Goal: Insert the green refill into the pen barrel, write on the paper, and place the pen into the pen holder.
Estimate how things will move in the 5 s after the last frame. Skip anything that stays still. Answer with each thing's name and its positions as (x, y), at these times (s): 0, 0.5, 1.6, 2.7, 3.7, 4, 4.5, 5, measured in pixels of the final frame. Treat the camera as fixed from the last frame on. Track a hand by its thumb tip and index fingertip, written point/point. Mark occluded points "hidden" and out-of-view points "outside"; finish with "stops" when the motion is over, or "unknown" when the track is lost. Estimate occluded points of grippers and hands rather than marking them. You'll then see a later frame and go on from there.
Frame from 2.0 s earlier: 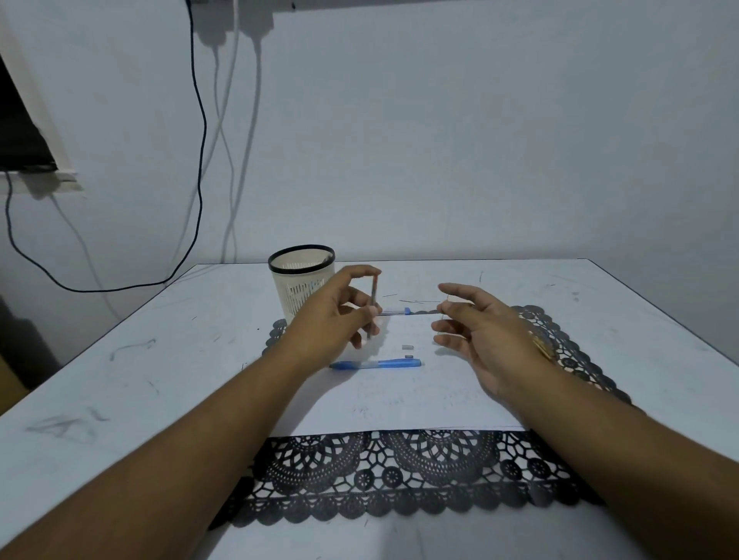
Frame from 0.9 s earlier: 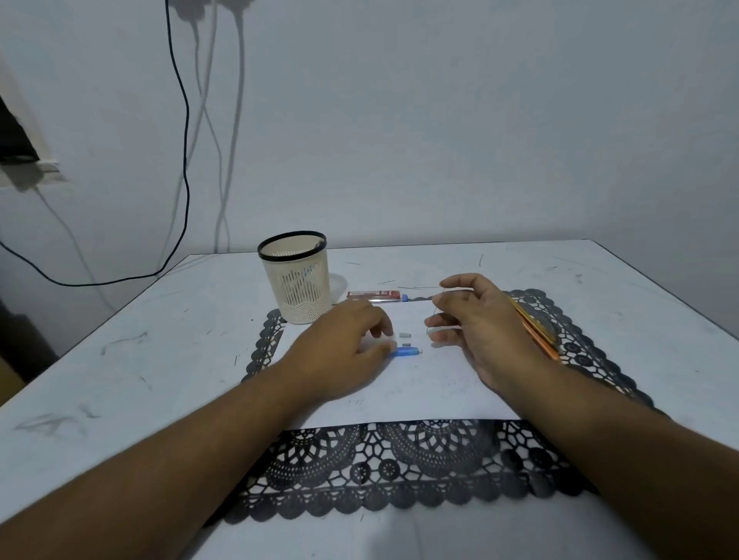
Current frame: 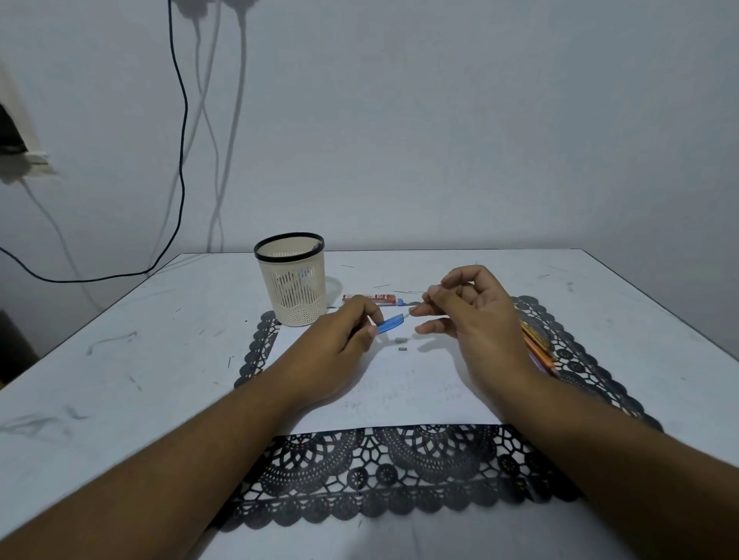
small pencil eraser plug: (402, 349) (402, 349) (402, 349) (398, 348) (407, 309) (405, 311) hidden hidden
left hand: (372, 324)/(382, 329) (370, 319)/(381, 319) (372, 319)/(384, 317) (367, 317)/(378, 314) (367, 321)/(378, 318) (369, 320)/(381, 316) (368, 321)/(380, 320) (368, 322)/(381, 323)
right hand: (433, 289)/(442, 284) (432, 285)/(439, 283) (426, 291)/(430, 291) (399, 344)/(400, 350) (418, 303)/(414, 300) (411, 305)/(408, 304) (411, 308)/(406, 309) (414, 307)/(407, 314)

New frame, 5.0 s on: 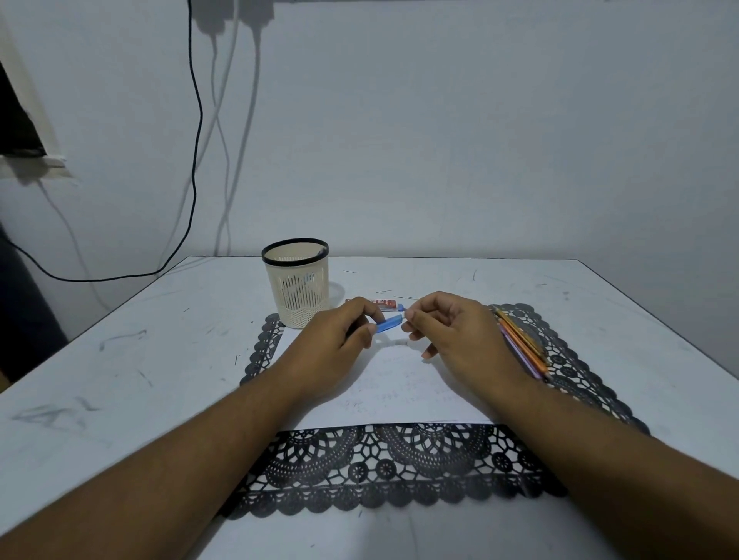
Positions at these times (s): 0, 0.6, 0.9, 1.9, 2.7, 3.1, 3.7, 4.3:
blue mechanical pencil: (379, 327) (377, 325) (370, 325) (374, 329) (376, 326) (378, 324) (386, 320) (434, 306)
small translucent pencil cap: (402, 342) (402, 342) (402, 342) (410, 316) (408, 314) (406, 310) (435, 291) (473, 266)
left hand: (371, 324)/(383, 325) (368, 322)/(381, 324) (362, 319)/(372, 323) (365, 325)/(375, 328) (369, 323)/(379, 325) (370, 322)/(381, 323) (385, 333)/(398, 320) (402, 348)/(398, 352)
right hand: (414, 311)/(408, 317) (420, 306)/(405, 311) (401, 336)/(396, 332) (417, 313)/(409, 310) (416, 304)/(409, 310) (415, 307)/(406, 309) (414, 298)/(411, 301) (472, 261)/(457, 289)

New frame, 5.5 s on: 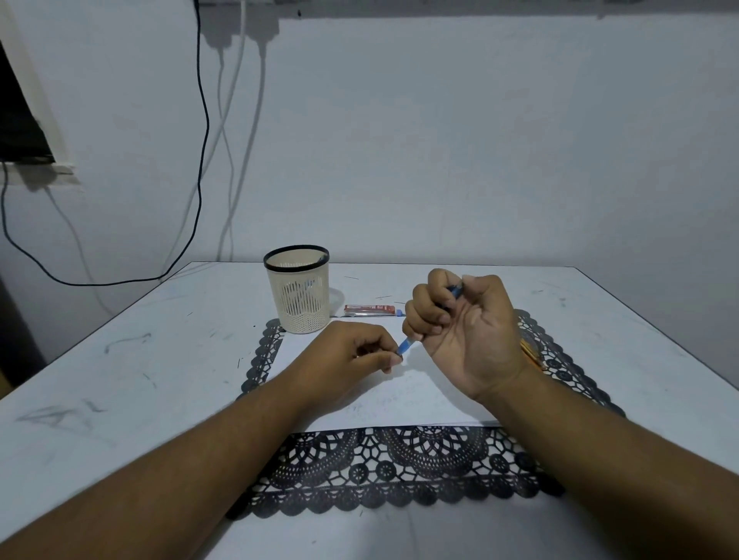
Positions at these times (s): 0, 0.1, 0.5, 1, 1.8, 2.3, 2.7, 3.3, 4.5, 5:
blue mechanical pencil: (427, 320) (428, 318) (427, 316) (432, 319) (433, 319) (433, 317) (438, 313) (440, 313) (440, 316) (439, 309)
right hand: (457, 278)/(452, 306) (457, 276)/(452, 306) (458, 273)/(446, 305) (462, 276)/(458, 309) (462, 275)/(457, 308) (464, 273)/(456, 307) (475, 274)/(468, 303) (474, 274)/(469, 305) (477, 277)/(474, 304) (477, 268)/(465, 300)

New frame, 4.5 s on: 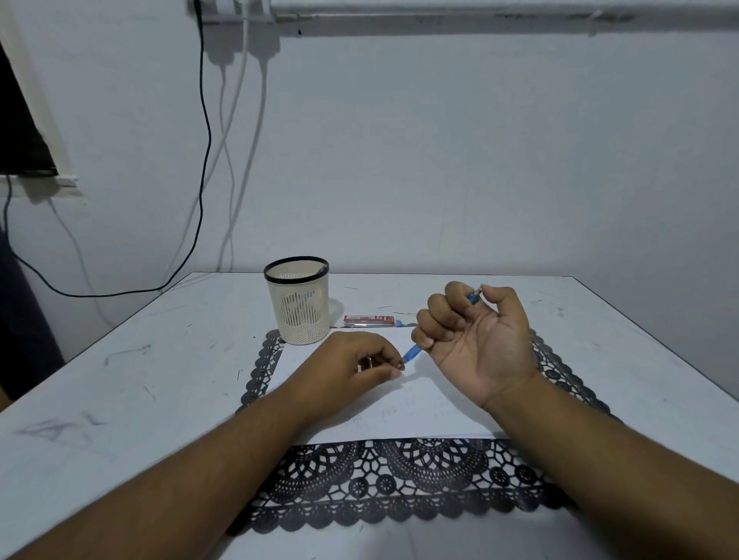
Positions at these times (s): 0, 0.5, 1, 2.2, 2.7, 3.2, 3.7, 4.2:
blue mechanical pencil: (439, 328) (438, 321) (462, 299) (428, 353) (435, 351) (434, 351) (439, 352) (443, 350)
small translucent pencil cap: (479, 291) (479, 286) (508, 277) (458, 317) (465, 314) (464, 317) (468, 315) (471, 311)
left hand: (396, 371)/(402, 368) (394, 362)/(398, 364) (368, 335)/(373, 344) (372, 367)/(379, 344) stops
right hand: (475, 289)/(472, 316) (474, 280)/(463, 311) (437, 298)/(432, 310) (396, 394)/(402, 388) (401, 389)/(412, 385) (402, 392)/(414, 388) (405, 389)/(416, 386) (409, 386)/(422, 384)

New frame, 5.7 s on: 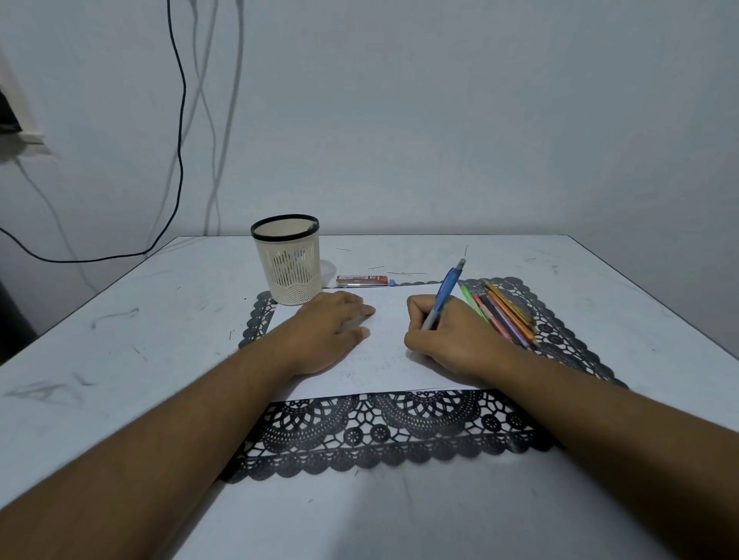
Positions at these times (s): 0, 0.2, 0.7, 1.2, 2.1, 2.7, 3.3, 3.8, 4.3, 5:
blue mechanical pencil: (441, 300) (445, 295) (454, 274) (366, 185) (293, 210) (287, 228) stops
green mechanical pencil: (475, 306) (475, 306) (475, 306) (475, 306) (475, 306) (475, 306) (475, 306) (475, 306) (482, 310) (468, 292)
small translucent pencil cap: (462, 263) (466, 257) (497, 256) hidden hidden (279, 206) stops
left hand: (366, 326)/(374, 304) (366, 325)/(374, 304) (356, 287)/(370, 280) (297, 258)/(248, 215) (304, 274)/(284, 234) (353, 274)/(342, 265) (373, 321)/(351, 331) (382, 331)/(379, 310) stops
right hand: (408, 340)/(425, 337) (412, 335)/(425, 333) (423, 287)/(416, 289) (368, 193)/(367, 187) (298, 206)/(292, 215) (366, 278)/(367, 271) (381, 323)/(389, 324) (471, 307)/(483, 295) (473, 303)/(489, 295) (471, 296)/(490, 306)

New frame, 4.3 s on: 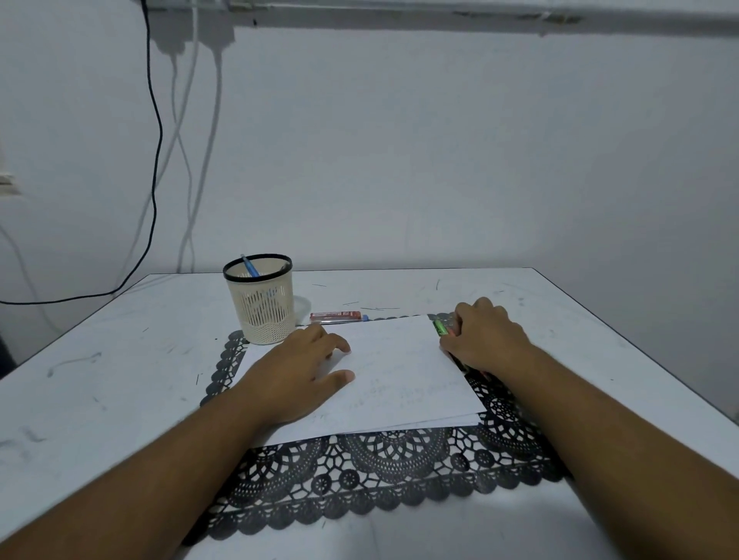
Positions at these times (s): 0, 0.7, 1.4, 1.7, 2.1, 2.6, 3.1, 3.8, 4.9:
green mechanical pencil: (451, 345) (438, 329) (442, 290) (350, 366) (348, 353) (343, 354) stops
left hand: (352, 369)/(352, 347) (352, 369)/(353, 348) (351, 369)/(352, 342) (359, 373)/(361, 342) (332, 355)/(329, 362) (337, 354)/(334, 360) (337, 357)/(335, 363) stops
right hand: (443, 338)/(458, 330) (441, 332)/(458, 342) (442, 287)/(446, 304) (353, 353)/(358, 366) (376, 352)/(371, 357) (376, 352)/(379, 361) stops

